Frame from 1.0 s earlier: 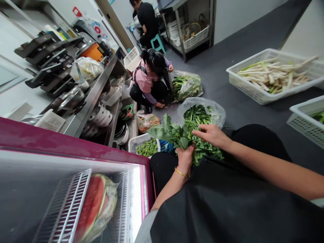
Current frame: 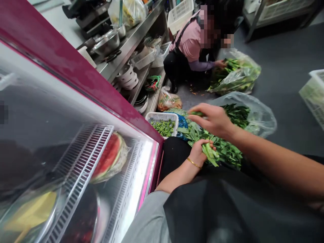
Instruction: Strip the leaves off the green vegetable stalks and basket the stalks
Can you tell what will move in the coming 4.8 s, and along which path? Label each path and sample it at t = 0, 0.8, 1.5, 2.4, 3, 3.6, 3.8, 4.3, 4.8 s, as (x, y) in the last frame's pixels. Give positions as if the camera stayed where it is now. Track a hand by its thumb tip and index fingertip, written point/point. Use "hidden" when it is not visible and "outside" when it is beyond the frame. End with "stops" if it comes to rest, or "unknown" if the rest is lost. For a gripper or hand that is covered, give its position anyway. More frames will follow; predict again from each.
bunch of leafy green stalks: (205, 145) (255, 145) (228, 143) (218, 132) (216, 131) (210, 126) (224, 141) (224, 144) hidden
green vegetable stalk: (195, 114) outside hidden hidden hidden hidden hidden hidden hidden
green vegetable stalk: hidden hidden hidden hidden hidden (235, 121) (248, 130) (237, 131) (249, 133)
left hand: (210, 141)/(212, 142) (262, 144)/(277, 149) (231, 152)/(237, 161) (239, 143)/(231, 136) (231, 143)/(225, 142) (231, 136)/(225, 127) (242, 143)/(239, 135) (234, 138)/(237, 140) unknown

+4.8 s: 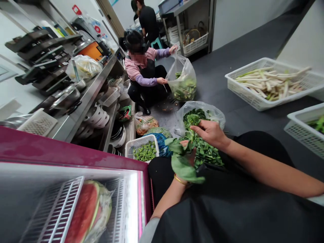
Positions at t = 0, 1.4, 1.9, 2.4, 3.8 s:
bunch of leafy green stalks: hidden (176, 156) (181, 147) (205, 135) (192, 138)
green vegetable stalk: (191, 138) (175, 150) (194, 137) hidden hidden
right hand: (191, 126)/(201, 133) (162, 139)/(172, 140) (190, 134)/(194, 130) (268, 123)/(257, 133) (195, 149)/(200, 154)

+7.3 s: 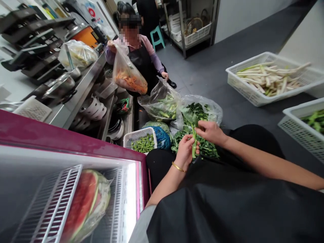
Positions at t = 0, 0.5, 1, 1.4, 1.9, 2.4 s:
left hand: (196, 139)/(194, 138) (194, 135)/(192, 137) (190, 133)/(193, 139) (195, 136)/(197, 136) (196, 134)/(201, 140) (203, 118)/(206, 122)
right hand: (194, 131)/(201, 135) (195, 137)/(198, 141) (193, 143)/(198, 147) (196, 131)/(200, 135) (197, 129)/(196, 134) (260, 109)/(254, 114)

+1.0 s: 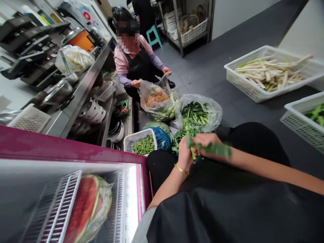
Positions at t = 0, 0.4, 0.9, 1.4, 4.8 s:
left hand: (188, 134)/(191, 139) (193, 137)/(195, 136) (194, 134)/(199, 140) (201, 117)/(204, 121) (192, 116)/(191, 118)
right hand: (191, 144)/(196, 147) (194, 132)/(198, 135) (194, 130)/(193, 134) (257, 106)/(252, 111) (193, 116)/(194, 117)

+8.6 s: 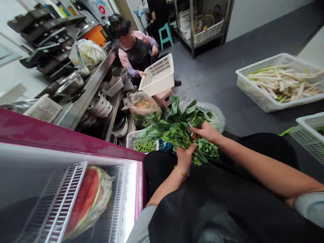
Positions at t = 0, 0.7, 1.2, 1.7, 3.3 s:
large bunch of leafy green stalks: (181, 134) (181, 139) (183, 138) (188, 138) (202, 135)
green vegetable stalk: hidden hidden hidden (204, 125) outside
left hand: (196, 143)/(191, 140) (193, 145)/(194, 142) (185, 142)/(191, 141) (192, 144)/(198, 142) (208, 146)/(216, 140)
right hand: (186, 128)/(193, 136) (192, 133)/(196, 138) (195, 130)/(197, 134) (203, 129)/(197, 121) outside/(299, 121)

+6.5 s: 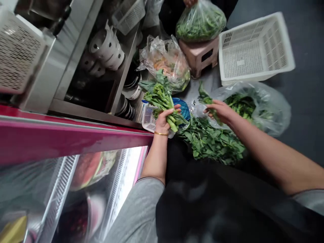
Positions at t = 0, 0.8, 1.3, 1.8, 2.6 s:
large bunch of leafy green stalks: (163, 103) (225, 151) (218, 151) stops
green vegetable stalk: (209, 105) (242, 158) (228, 161) (228, 161) hidden
left hand: (174, 109)/(176, 109) (234, 166)/(238, 160) (231, 155)/(233, 155) (228, 161)/(233, 161) (233, 163)/(227, 159)
right hand: (203, 109)/(206, 107) (248, 151)/(244, 147) (236, 150)/(245, 153) (245, 178)/(259, 181) (241, 161)/(241, 164)

